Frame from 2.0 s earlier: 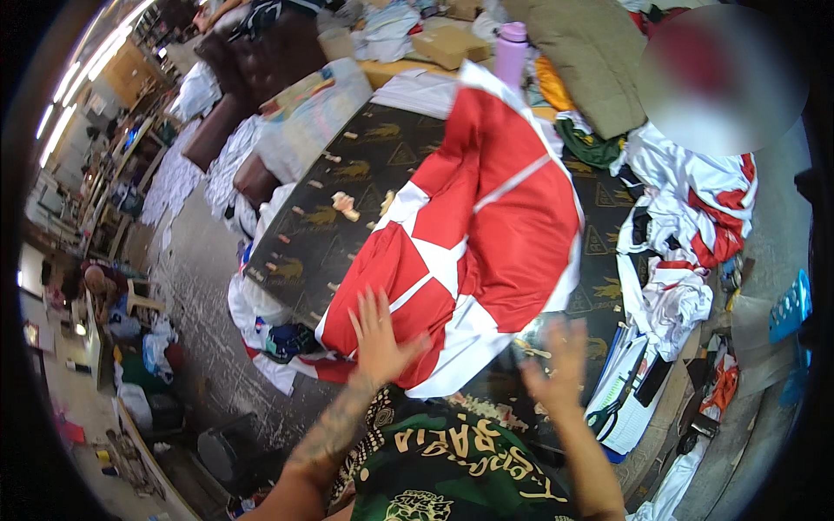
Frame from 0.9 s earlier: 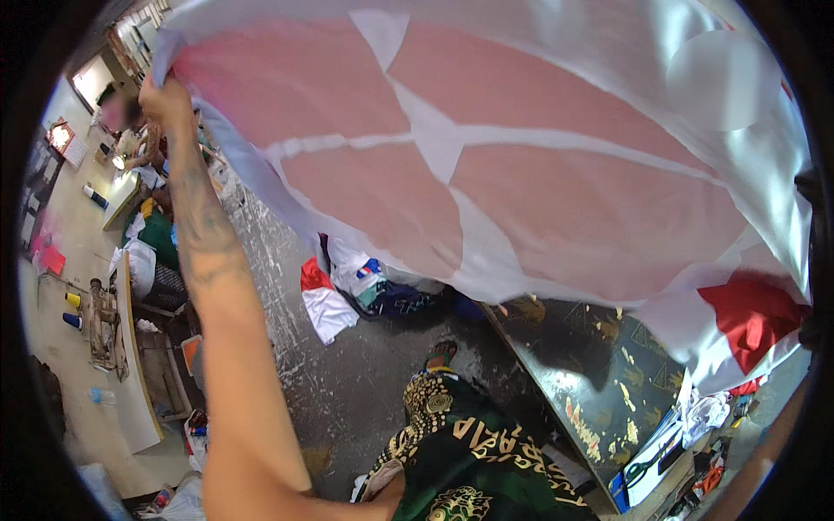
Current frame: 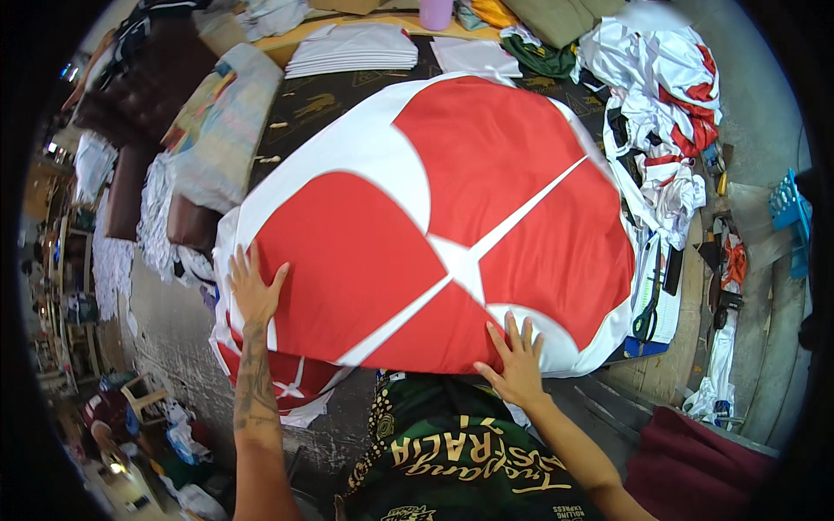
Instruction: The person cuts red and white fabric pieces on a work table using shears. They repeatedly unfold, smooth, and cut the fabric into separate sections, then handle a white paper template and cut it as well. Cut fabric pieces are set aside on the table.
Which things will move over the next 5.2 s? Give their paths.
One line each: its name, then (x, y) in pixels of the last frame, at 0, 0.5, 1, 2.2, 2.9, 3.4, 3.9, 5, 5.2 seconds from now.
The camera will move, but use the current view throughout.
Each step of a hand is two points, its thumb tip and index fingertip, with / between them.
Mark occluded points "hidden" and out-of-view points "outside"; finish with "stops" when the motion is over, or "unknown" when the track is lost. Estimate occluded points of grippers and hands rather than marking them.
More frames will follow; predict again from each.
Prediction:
large green-handled shears: (648, 307) (648, 301) (648, 296) (520, 306) (401, 171) (333, 113) (665, 272) hidden hidden
long red and white fabric sheet: (437, 247) (434, 207) (430, 223) (435, 236) (386, 234) (334, 254) (409, 255) (412, 236) (415, 213)
red and white fabric section: hidden hidden hidden hidden hidden (469, 101) (570, 108) (517, 51) (517, 51)
left hand: (284, 273)/(250, 246) (361, 107)/(335, 81) (444, 353)/(427, 326) (532, 385)/(529, 381) (550, 382)/(547, 385) (537, 317)/(533, 313) (557, 8)/(554, 0) (342, 172)/(299, 149) (350, 137)/(312, 111)
right hand: (477, 368)/(492, 328) (576, 174)/(591, 145) (637, 323)/(648, 317) (523, 337)/(545, 344) (395, 196)/(435, 217) (342, 152)/(372, 150) (627, 307)/(628, 319) (550, 271)/(556, 236) (582, 215)/(594, 183)

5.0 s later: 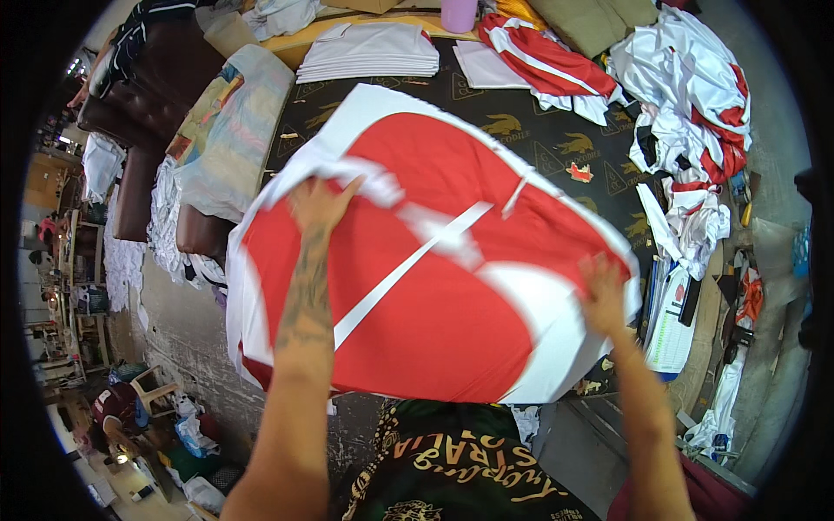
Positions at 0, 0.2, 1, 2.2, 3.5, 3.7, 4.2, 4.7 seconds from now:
large green-handled shears: hidden hidden (643, 331) (533, 368) (411, 246) (387, 222) (317, 211) (644, 331)
long red and white fabric sheet: (430, 267) (434, 244) (382, 273) (431, 284) (368, 269) (346, 278) (343, 335) (366, 370)
red and white fabric section: hidden hidden hidden hidden hidden hidden (471, 167) (564, 200)
left hand: (357, 188)/(311, 162) (366, 151)/(325, 120) (429, 330)/(390, 313) (516, 407)/(511, 404) (333, 227)/(297, 214) (340, 227)/(294, 215) (400, 330)/(396, 322) (501, 363)/(504, 359)
right hand: (569, 298)/(577, 262) (606, 245)/(621, 212) (612, 361)/(632, 346) (532, 393)/(553, 393) (428, 287)/(466, 285) (401, 255)/(446, 258) (348, 248)/(378, 241) (618, 361)/(633, 353)

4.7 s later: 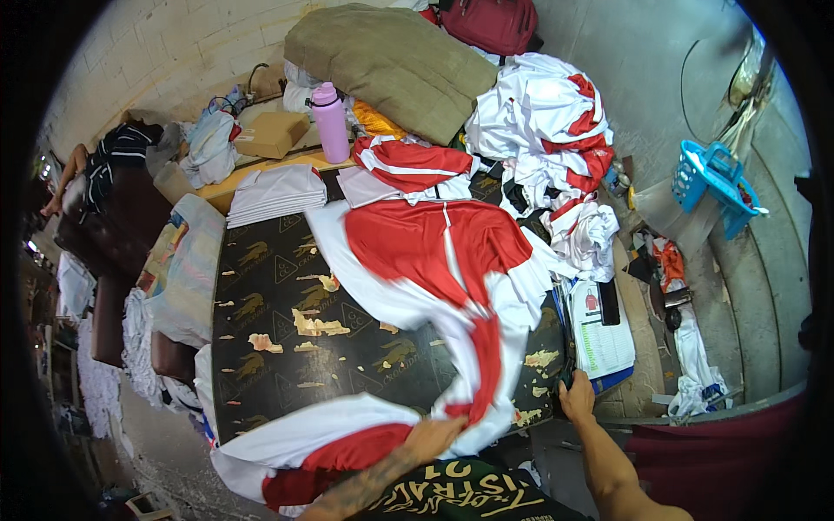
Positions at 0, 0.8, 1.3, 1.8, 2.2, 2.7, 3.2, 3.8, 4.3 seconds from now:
large green-handled shears: (568, 349) (559, 369) (559, 369) (559, 369) (559, 369) (559, 369) (575, 349) (530, 441) (498, 435)
long red and white fabric sheet: (326, 453) (279, 403) (356, 339) (370, 368) (388, 346) (372, 343) (351, 348) (355, 358) (367, 378)
red and white fabric section: (443, 274) (389, 148) stops
left hand: (443, 424)/(446, 420) (222, 387)/(222, 390) (289, 315)/(268, 296) (277, 289)/(253, 278) (260, 390)/(228, 375) (291, 268)/(260, 249) (254, 404)/(229, 395) (459, 438)/(455, 433) (259, 396)/(231, 391)
right hand: (561, 385)/(575, 372) (360, 453)/(345, 423) (498, 282)/(503, 247) (460, 342)/(461, 308) (412, 462)/(416, 426) (493, 296)/(497, 260) (570, 379)/(581, 369) (555, 466)/(553, 443) (525, 459)/(541, 442)

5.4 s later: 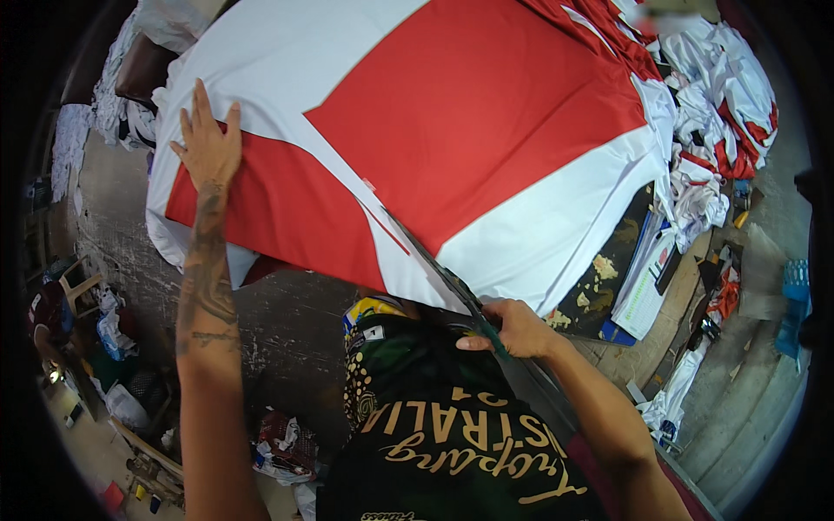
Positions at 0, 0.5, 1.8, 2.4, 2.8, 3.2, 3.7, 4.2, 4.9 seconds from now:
large green-handled shears: (451, 283) (391, 219) (658, 272) (648, 294) stops
long red and white fabric sheet: (358, 195) (290, 208) (250, 169) (479, 253) (295, 159) (412, 97) (451, 144) (414, 128) (413, 200)
red and white fabric section: hidden hidden (516, 106) (580, 101) (753, 110) stops
left hand: (236, 105)/(198, 82) (235, 114)/(196, 93) (442, 99)/(393, 89) (519, 245)/(509, 227) (187, 138)/(170, 134) outside (317, 93)/(281, 61) (340, 90)/(289, 54) (350, 145)/(359, 146)
right hand: (464, 351)/(487, 338) (399, 287)/(441, 284) (618, 285)/(630, 286) (694, 169)/(706, 130) (423, 301)/(440, 259) (623, 231)/(605, 215) (463, 269)/(514, 219) (540, 207)/(584, 176) (539, 223)/(544, 208)

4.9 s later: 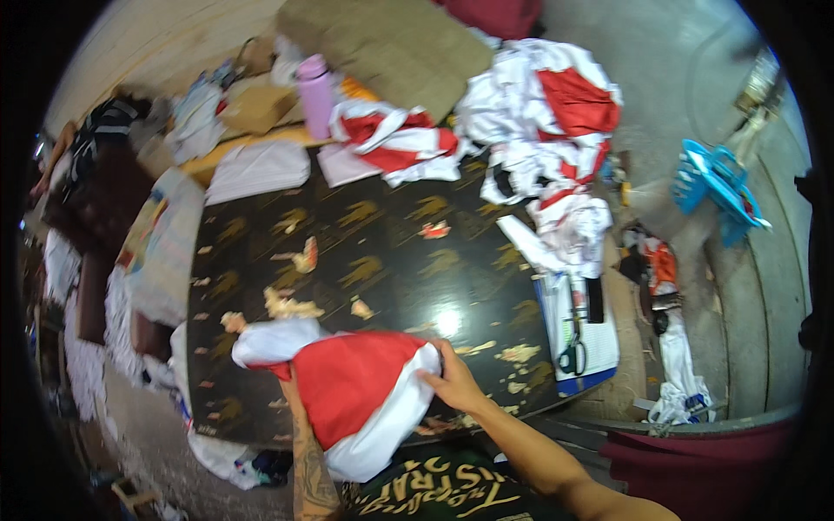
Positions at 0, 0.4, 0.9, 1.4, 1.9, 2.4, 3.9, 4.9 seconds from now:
long red and white fabric sheet: (358, 388) (568, 108) (549, 91) stops
red and white fabric section: (375, 128) (375, 128) (375, 128) (352, 77) (299, 226) (329, 416) (342, 348) (356, 341)
left hand: (306, 370)/(315, 366) (379, 286)/(381, 273) (370, 158)/(361, 155) (329, 81)/(319, 61) (97, 157)/(100, 142) (355, 503)/(305, 445) (230, 295)/(207, 277) (252, 469)/(258, 457)
right hand: (417, 370)/(423, 356) (599, 110)/(629, 100) (430, 317)/(433, 299) (392, 95)/(391, 69) (515, 18)/(524, 9) (478, 361)/(450, 341) (455, 300)/(468, 271) (537, 432)/(531, 425)

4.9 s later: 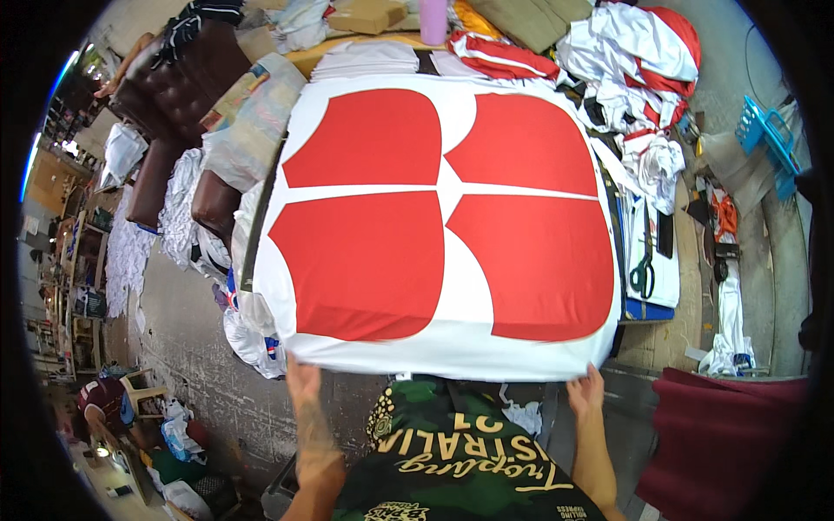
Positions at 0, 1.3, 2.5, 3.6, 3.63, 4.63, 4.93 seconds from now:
red and white fabric section: (443, 215) (447, 193) (428, 189) (391, 208) (391, 207) (435, 211) (449, 201)
left hand: (286, 349)/(296, 339) (287, 137)/(273, 142) (281, 234)/(254, 224) (289, 251)/(284, 256) (288, 253)/(284, 257) (293, 218)/(276, 192) (339, 175)/(323, 148)
right hand: (591, 362)/(584, 357) (578, 133)/(584, 141) (579, 266)/(588, 267) (508, 232)/(513, 209) (508, 232)/(513, 209) (525, 303)/(532, 312) (585, 308)/(593, 307)

